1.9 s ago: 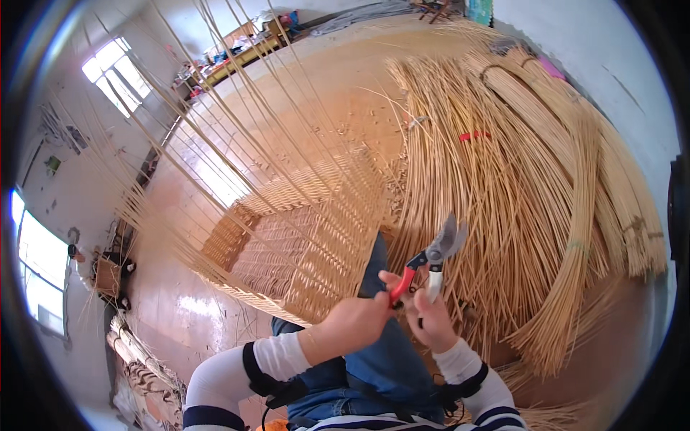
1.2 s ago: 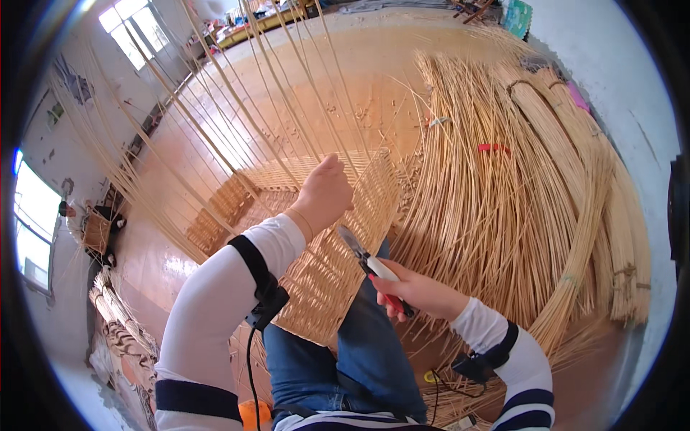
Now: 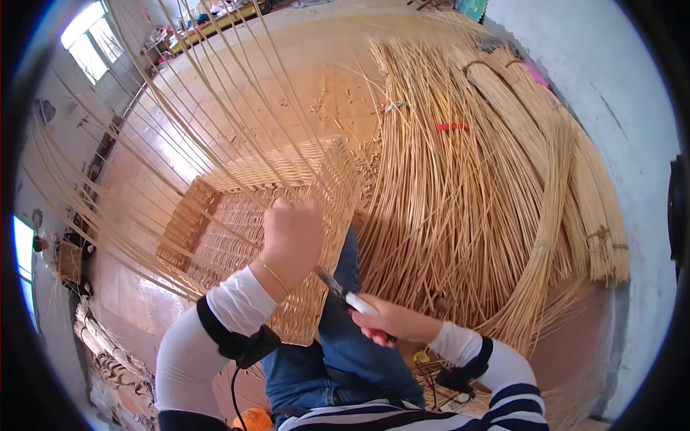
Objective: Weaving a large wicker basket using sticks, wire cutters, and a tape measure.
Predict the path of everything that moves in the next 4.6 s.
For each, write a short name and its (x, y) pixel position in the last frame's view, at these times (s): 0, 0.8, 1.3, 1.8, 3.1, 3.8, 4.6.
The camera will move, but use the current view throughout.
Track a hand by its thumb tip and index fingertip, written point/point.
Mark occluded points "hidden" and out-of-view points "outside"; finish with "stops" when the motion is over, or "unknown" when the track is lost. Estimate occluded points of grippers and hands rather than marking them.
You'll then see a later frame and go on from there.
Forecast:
large rectangular wicker basket: (257, 226) (192, 304) (181, 333) (186, 332) (180, 316) (195, 308) (231, 303)
red and white handled cutters: (348, 298) (285, 343) (283, 332) (283, 335) (283, 310) (268, 299) (374, 172)
left hand: (327, 229)/(317, 203) (205, 357)/(197, 333) (224, 348)/(220, 341) (227, 335)/(225, 329) (232, 329)/(231, 319) (236, 321)/(239, 314) (184, 400)/(181, 394)
right hand: (353, 317)/(348, 310) (297, 362)/(295, 347) (294, 358)/(294, 327) (290, 355)/(295, 329) (285, 336)/(299, 306) (272, 317)/(288, 293) (396, 162)/(365, 179)

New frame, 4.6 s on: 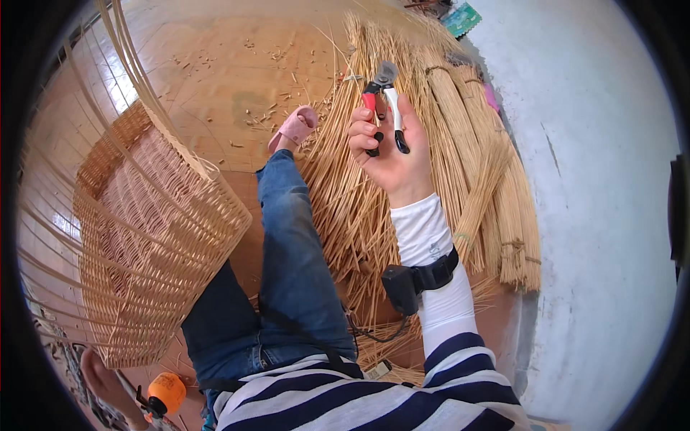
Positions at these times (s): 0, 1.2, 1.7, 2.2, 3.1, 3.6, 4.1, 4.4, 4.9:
large rectangular wicker basket: (153, 232) (186, 191) (200, 171) (204, 165) (200, 168) (196, 175) (201, 173) (207, 169) (207, 169)
red and white handled cutters: (383, 97) (372, 144) (376, 154) (377, 161) (364, 163) (370, 168) (379, 172) (390, 178) (398, 187)
left hand: (99, 358)/(95, 349) (140, 309)/(145, 285) (177, 281)/(167, 253) (185, 250)/(181, 227) (262, 221)/(254, 202) (316, 163)/(300, 153) (292, 145)/(293, 132) (169, 130)/(181, 124) (120, 179)/(121, 173)
right hand: (404, 95)/(374, 99) (380, 139)/(363, 131) (382, 152)/(363, 141) (385, 156)/(369, 148) (374, 159)/(357, 150) (375, 163)/(364, 154) (390, 165)/(380, 158) (395, 170)/(383, 163) (400, 181)/(385, 174)

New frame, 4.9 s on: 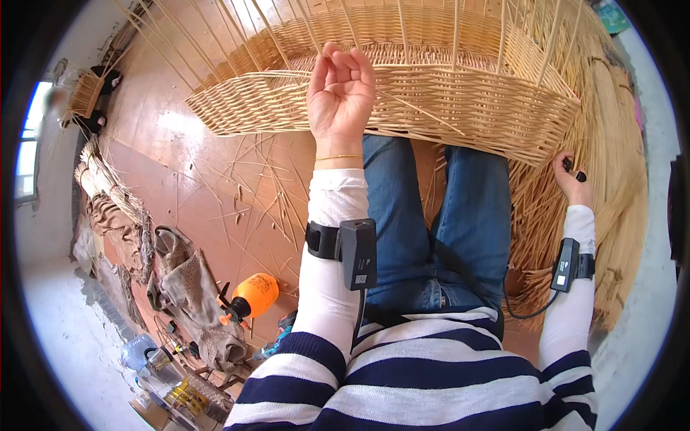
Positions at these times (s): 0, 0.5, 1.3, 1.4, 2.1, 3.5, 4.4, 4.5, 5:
red and white handled cutters: (572, 169) (571, 174) (566, 176) (567, 175) (549, 195) (536, 239) (534, 222) stops
left hand: (316, 58)/(319, 51) (300, 60)/(300, 54) (307, 60)/(304, 54) (309, 59)/(304, 54) outside (349, 44)/(350, 46) (430, 4)/(438, 17) (479, 5)/(480, 22) (506, 27)/(490, 38)
right hand: (575, 164)/(566, 152) (577, 168)/(565, 156) (572, 169)/(564, 156) (572, 169)/(564, 156) (561, 183)/(551, 189) (535, 229)/(532, 238) (528, 227)/(535, 217) (533, 224)/(542, 215) (440, 260)/(415, 234)

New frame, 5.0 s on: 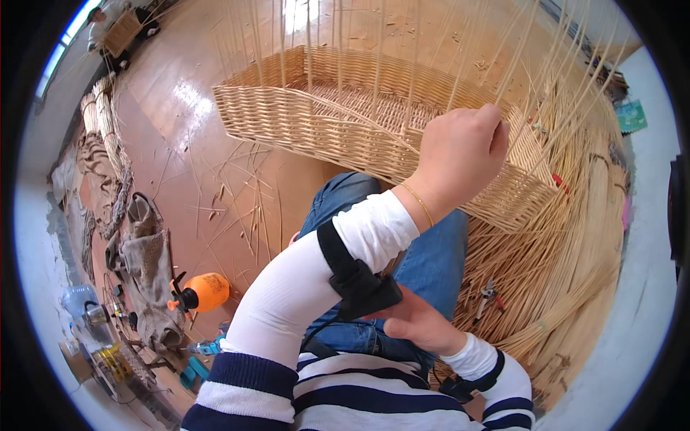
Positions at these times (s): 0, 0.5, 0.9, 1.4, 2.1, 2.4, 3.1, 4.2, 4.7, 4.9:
large rectangular wicker basket: (383, 127) (383, 127) (383, 127) (383, 127) (383, 127) (412, 131) (434, 134) (479, 164) (573, 217) (573, 217)
yellow tape measure: hidden hidden hidden hidden hidden hidden hidden hidden (403, 315) (430, 269)
left hand: (508, 126)/(489, 132) (419, 136)/(415, 140) (431, 158)/(427, 157) (442, 197)/(438, 190) (382, 118)/(380, 110) (410, 102)/(400, 71) (427, 102)/(430, 102) (409, 131)/(403, 118) (476, 281)/(482, 270) (484, 284)/(477, 279)
right hand: (380, 317)/(365, 288) (383, 258)/(346, 267) (380, 259)/(343, 266) (428, 251)/(419, 251) outside (481, 175)/(492, 146) (457, 147)/(471, 112) (379, 330)/(389, 327) (441, 328)/(439, 321) (481, 304)/(492, 294)

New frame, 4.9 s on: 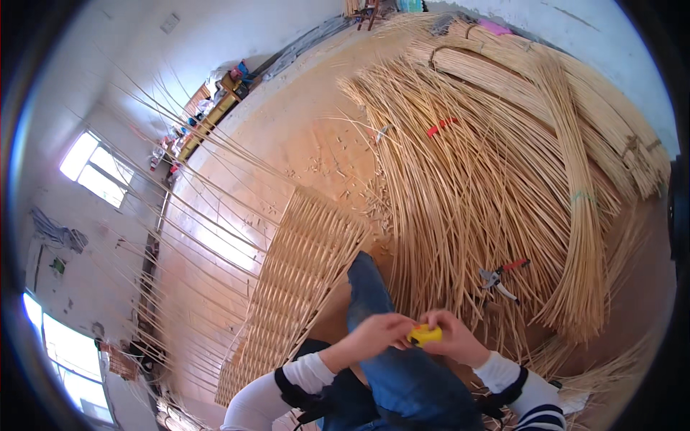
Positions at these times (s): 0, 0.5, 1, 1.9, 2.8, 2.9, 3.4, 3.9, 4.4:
large rectangular wicker basket: (291, 286) (302, 268) (304, 267) (324, 280) (331, 288) (331, 289) (320, 293) (314, 306) (314, 306)
red and white handled cutters: (499, 278) (499, 278) (499, 278) (499, 278) (520, 272) (528, 274) (529, 281) (529, 281) hidden
yellow tape measure: (425, 335) (392, 288) (387, 284) hidden (479, 384) (479, 384) (479, 384) hidden hidden
long thin wicker stick: hidden hidden hidden hidden hidden hidden (494, 305) (274, 376) (255, 331)
left hand: (414, 331)/(417, 327) (283, 221)/(278, 213) (280, 217)/(281, 215) (301, 261)/(292, 239) (321, 267)/(310, 244) (324, 267)/(314, 243) (342, 284)/(326, 255) (317, 361)/(313, 354) (271, 316)/(271, 311)
right hand: (424, 347)/(431, 326) (385, 298)/(384, 290) (384, 279)/(386, 277) (472, 367)/(472, 367) (520, 292)/(525, 286) (526, 299)/(531, 294) (473, 353)/(473, 357) (392, 362)/(401, 353) (358, 250)/(357, 231)

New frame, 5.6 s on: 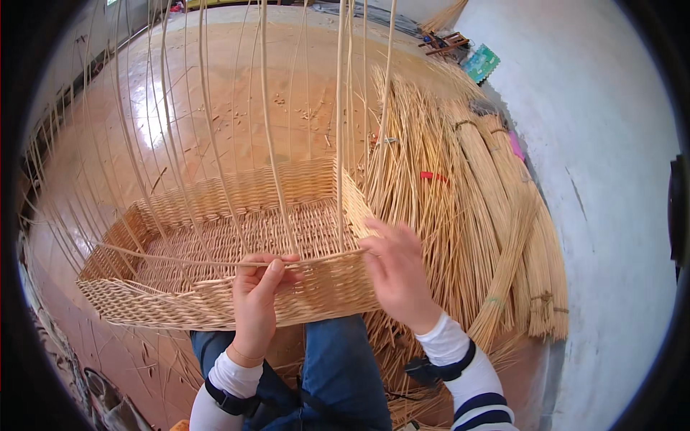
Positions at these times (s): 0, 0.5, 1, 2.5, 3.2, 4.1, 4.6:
large rectangular wicker basket: (237, 253) (239, 257) (254, 255) (207, 269) (190, 272) (198, 279) (209, 281)
long thin wicker stick: (221, 264) (242, 262) (247, 277) (157, 275) (203, 252) (264, 264) (388, 243)
left hand: (274, 261)/(276, 259) (246, 249)/(244, 239) (212, 248)/(198, 224) (166, 273)/(159, 265) (200, 262)/(189, 219) (244, 265)/(241, 271) (241, 268)/(231, 258)
right hand: (367, 256)/(366, 239) (347, 264)/(326, 245) (357, 265)/(327, 253) (232, 274)/(226, 249) (208, 268)/(204, 252) (287, 245)/(284, 224) (375, 253)/(399, 226)

